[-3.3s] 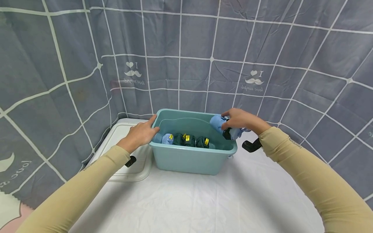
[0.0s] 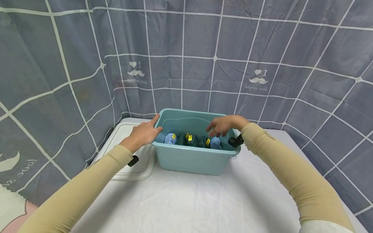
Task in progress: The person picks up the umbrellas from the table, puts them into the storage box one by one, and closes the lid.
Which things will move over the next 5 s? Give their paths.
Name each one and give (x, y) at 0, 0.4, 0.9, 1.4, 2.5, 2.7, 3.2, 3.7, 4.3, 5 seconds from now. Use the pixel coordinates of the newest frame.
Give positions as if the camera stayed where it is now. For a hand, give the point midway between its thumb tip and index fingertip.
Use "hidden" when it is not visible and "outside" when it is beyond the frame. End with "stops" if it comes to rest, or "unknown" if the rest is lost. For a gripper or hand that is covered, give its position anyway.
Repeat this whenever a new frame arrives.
right hand: (206, 134) (209, 127) (220, 118) (231, 116) (235, 123) (235, 124) (234, 129) (231, 132) stops

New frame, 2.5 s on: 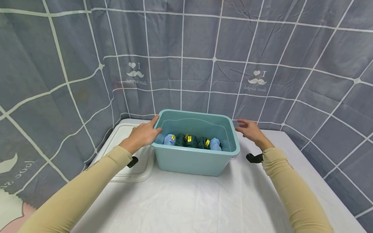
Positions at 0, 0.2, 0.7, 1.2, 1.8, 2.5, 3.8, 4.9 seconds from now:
light blue folded umbrella with strap: hidden hidden hidden hidden hidden hidden (244, 128) (241, 121)
right hand: (235, 124) (234, 125) (233, 129) (230, 133) (229, 131) (231, 132) (246, 124) (242, 115)

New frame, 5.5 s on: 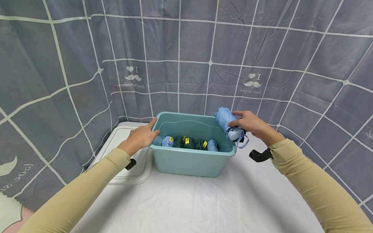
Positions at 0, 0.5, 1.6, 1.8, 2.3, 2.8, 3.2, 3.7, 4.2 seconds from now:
light blue folded umbrella with strap: (229, 124) (222, 127) (207, 134) (205, 135) (202, 138) (199, 139) (196, 141) stops
right hand: (229, 118) (219, 121) (201, 127) (200, 128) (197, 137) (194, 138) (194, 137) (196, 134) (210, 131)

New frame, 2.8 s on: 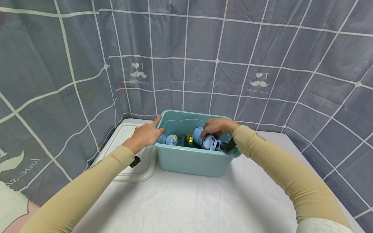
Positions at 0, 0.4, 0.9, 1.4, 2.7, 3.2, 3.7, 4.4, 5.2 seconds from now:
left hand: (159, 121) (160, 121) (159, 121) (161, 121) (141, 125) (132, 132) (130, 140) (131, 144) (130, 146)
right hand: (199, 138) (199, 136) (201, 134) (216, 131) (231, 132) stops

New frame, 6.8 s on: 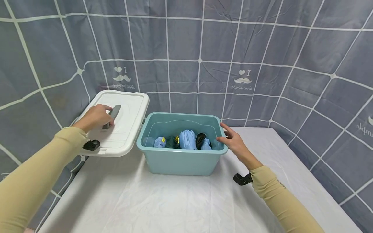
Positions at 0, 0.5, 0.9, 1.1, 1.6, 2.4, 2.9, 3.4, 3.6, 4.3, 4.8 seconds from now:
white box lid with gray handle: (112, 120) (121, 111) (133, 110) (139, 112) (153, 117) (169, 126) (174, 128) (178, 128) stops
left hand: (108, 116) (118, 106) (131, 104) (136, 105) (150, 109) (164, 119) (171, 121) (173, 122) (164, 121) (147, 121) (148, 121)

